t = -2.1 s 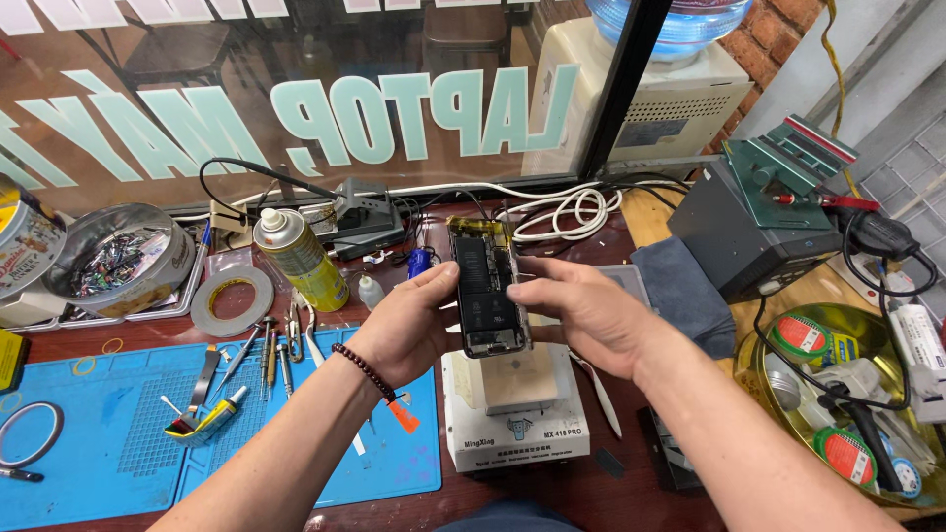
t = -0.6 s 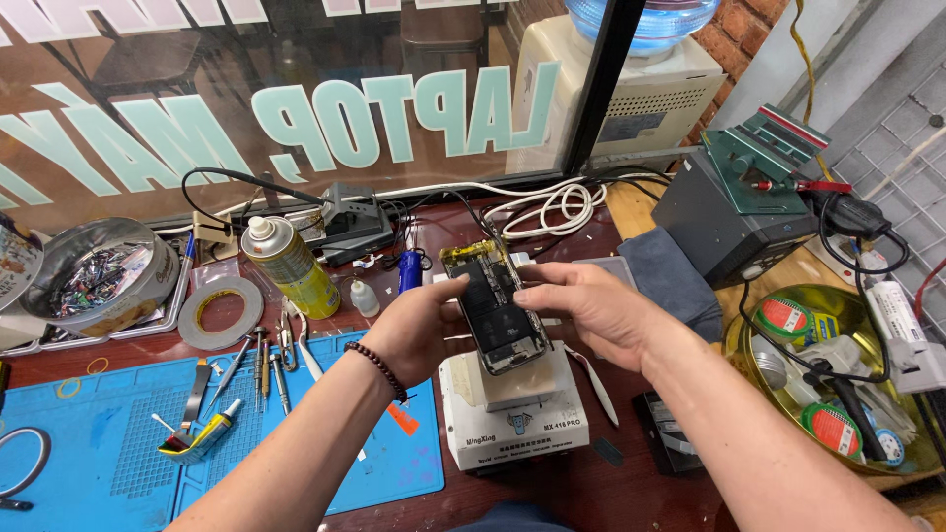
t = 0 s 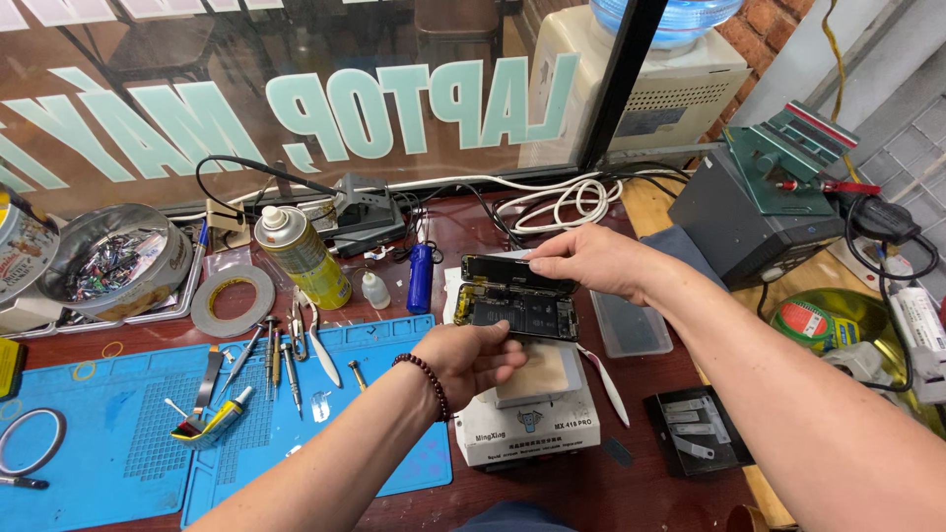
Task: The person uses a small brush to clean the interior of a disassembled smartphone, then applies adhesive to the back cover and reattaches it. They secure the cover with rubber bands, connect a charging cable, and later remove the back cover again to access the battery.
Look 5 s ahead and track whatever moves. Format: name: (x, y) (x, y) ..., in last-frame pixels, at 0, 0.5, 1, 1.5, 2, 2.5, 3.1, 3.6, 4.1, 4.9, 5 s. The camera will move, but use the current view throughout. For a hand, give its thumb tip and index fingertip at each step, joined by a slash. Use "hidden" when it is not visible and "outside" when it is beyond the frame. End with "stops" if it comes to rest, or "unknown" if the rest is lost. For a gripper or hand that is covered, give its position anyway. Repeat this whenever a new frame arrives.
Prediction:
opened smartphone body with exposed battery: (516, 313) (491, 317) stops
left hand: (501, 323)/(509, 336) (472, 244)/(473, 236) (488, 250)/(484, 268) (485, 236)/(498, 265) (486, 235)/(500, 264) (487, 234)/(501, 265) (485, 235)/(498, 265) (485, 235)/(498, 263) (486, 234)/(495, 262) (485, 225)/(498, 261) (485, 226)/(498, 260)
right hand: (532, 268)/(522, 267) (534, 272)/(522, 269) (541, 284)/(544, 273) (510, 318)/(511, 288) (512, 316)/(510, 287) (545, 316)/(545, 300) (515, 356)/(524, 319) (537, 305)/(548, 305) (533, 311)/(531, 304) (518, 310)/(521, 311) (519, 311)/(523, 312)

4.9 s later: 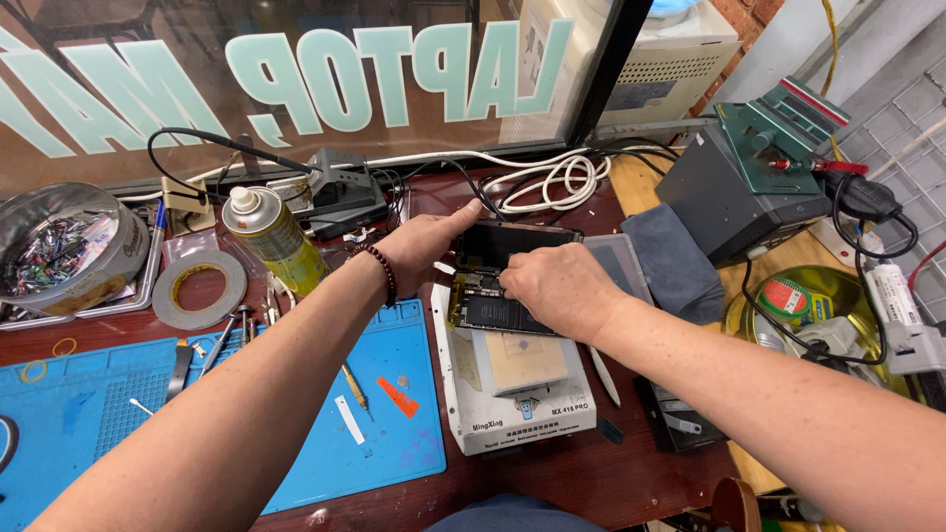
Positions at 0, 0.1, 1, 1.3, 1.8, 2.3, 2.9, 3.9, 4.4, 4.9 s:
black smartphone screen panel: (514, 241) (513, 242) (514, 240) (515, 240) (517, 242) (518, 236) (514, 230) (485, 243) (512, 245) (485, 236)
left hand: (476, 203)/(488, 240) (477, 204)/(488, 239) (478, 203)/(487, 238) (479, 203)/(488, 237) (476, 202)/(486, 234) (478, 203)/(487, 231) (480, 203)/(490, 235) (480, 203)/(493, 236) (458, 183)/(489, 237) (478, 235)/(488, 240)
right hand: (512, 291)/(515, 292) (514, 292)/(517, 293) (511, 291)/(513, 286) (516, 288)/(517, 291) (521, 298)/(522, 298) (492, 280)/(495, 275) (490, 284)/(498, 279) (506, 243)/(511, 231) (535, 240)/(530, 228) (501, 277)/(501, 260)

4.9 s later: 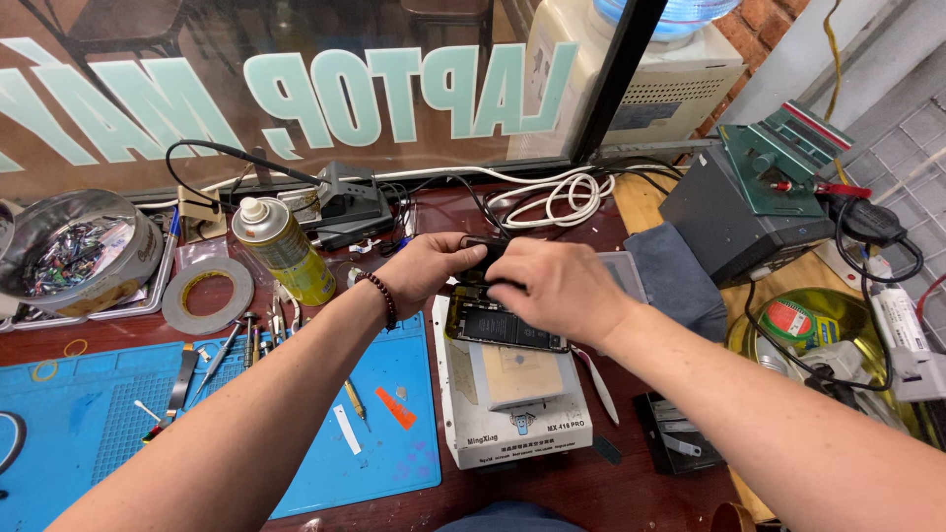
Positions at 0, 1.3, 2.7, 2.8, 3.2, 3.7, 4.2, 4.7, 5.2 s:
black smartphone screen panel: (488, 253) (516, 253) (515, 246) (509, 244) (493, 239) (518, 252) (505, 229) (485, 235) (502, 247)
left hand: (481, 252)/(491, 257) (484, 252)/(493, 253) (488, 250)/(496, 253) (487, 249)/(496, 253) (487, 249)/(496, 253) (489, 249)/(495, 254) (474, 217)/(483, 222) (461, 228)/(480, 215) (475, 233)/(485, 223)
right hand: (501, 294)/(502, 277) (504, 297)/(510, 294) (504, 296)/(507, 293) (504, 297)/(508, 293) (507, 297)/(510, 291) (519, 298)/(513, 295) (552, 229)/(563, 178) (538, 251)/(526, 250) (532, 270)/(516, 270)

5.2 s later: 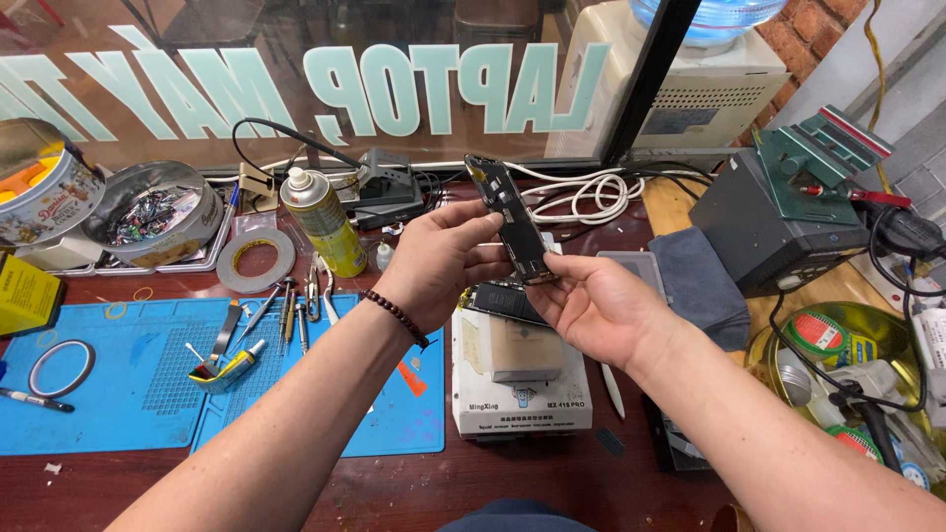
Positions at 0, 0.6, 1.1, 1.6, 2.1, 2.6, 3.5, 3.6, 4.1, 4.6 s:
opened smartphone body with exposed battery: (510, 303) (510, 303) (510, 303) (510, 303) (483, 283) (505, 295) (519, 267) stops
black smartphone screen panel: (508, 219) (450, 244) (279, 269) (169, 342) (146, 353) stops
left hand: (493, 214)/(504, 207) (458, 240)/(456, 228) (311, 264)/(321, 257) (151, 342)/(161, 333) (376, 306)/(386, 309) (474, 268)/(473, 283) (478, 224)/(486, 229) (481, 221)/(489, 226) (472, 213)/(487, 209) (475, 218)/(488, 216)
right hand: (548, 257)/(533, 256) (484, 223)/(477, 219) (325, 252)/(327, 250) (274, 276)/(285, 273) (479, 305)/(486, 238) (519, 328)/(509, 262) (506, 284)/(532, 237) (506, 281)/(531, 241) (508, 271)/(532, 235) (501, 272)/(532, 239)

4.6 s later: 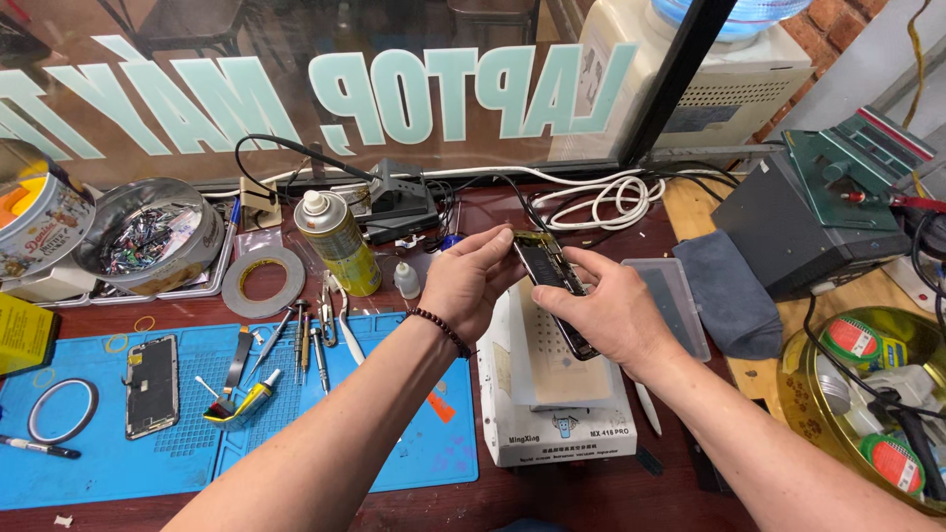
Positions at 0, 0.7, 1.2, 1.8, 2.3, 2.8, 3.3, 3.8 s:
opened smartphone body with exposed battery: (556, 284) (562, 282) (562, 283) (561, 285) (562, 283) (569, 315) (562, 321) (556, 311)
left hand: (502, 233)/(513, 228) (502, 219)/(516, 234) (506, 235)/(521, 240) (505, 236)/(520, 233) (510, 249)/(520, 231) (520, 258)/(529, 242) (520, 257)/(523, 246) (512, 244)/(525, 239)
right hand: (538, 294)/(563, 253) (544, 309)/(584, 238) (546, 317)/(585, 239) (537, 306)/(582, 250) (536, 306)/(586, 242) (573, 243)/(571, 243) (566, 250)/(565, 250) (572, 243)/(567, 244)

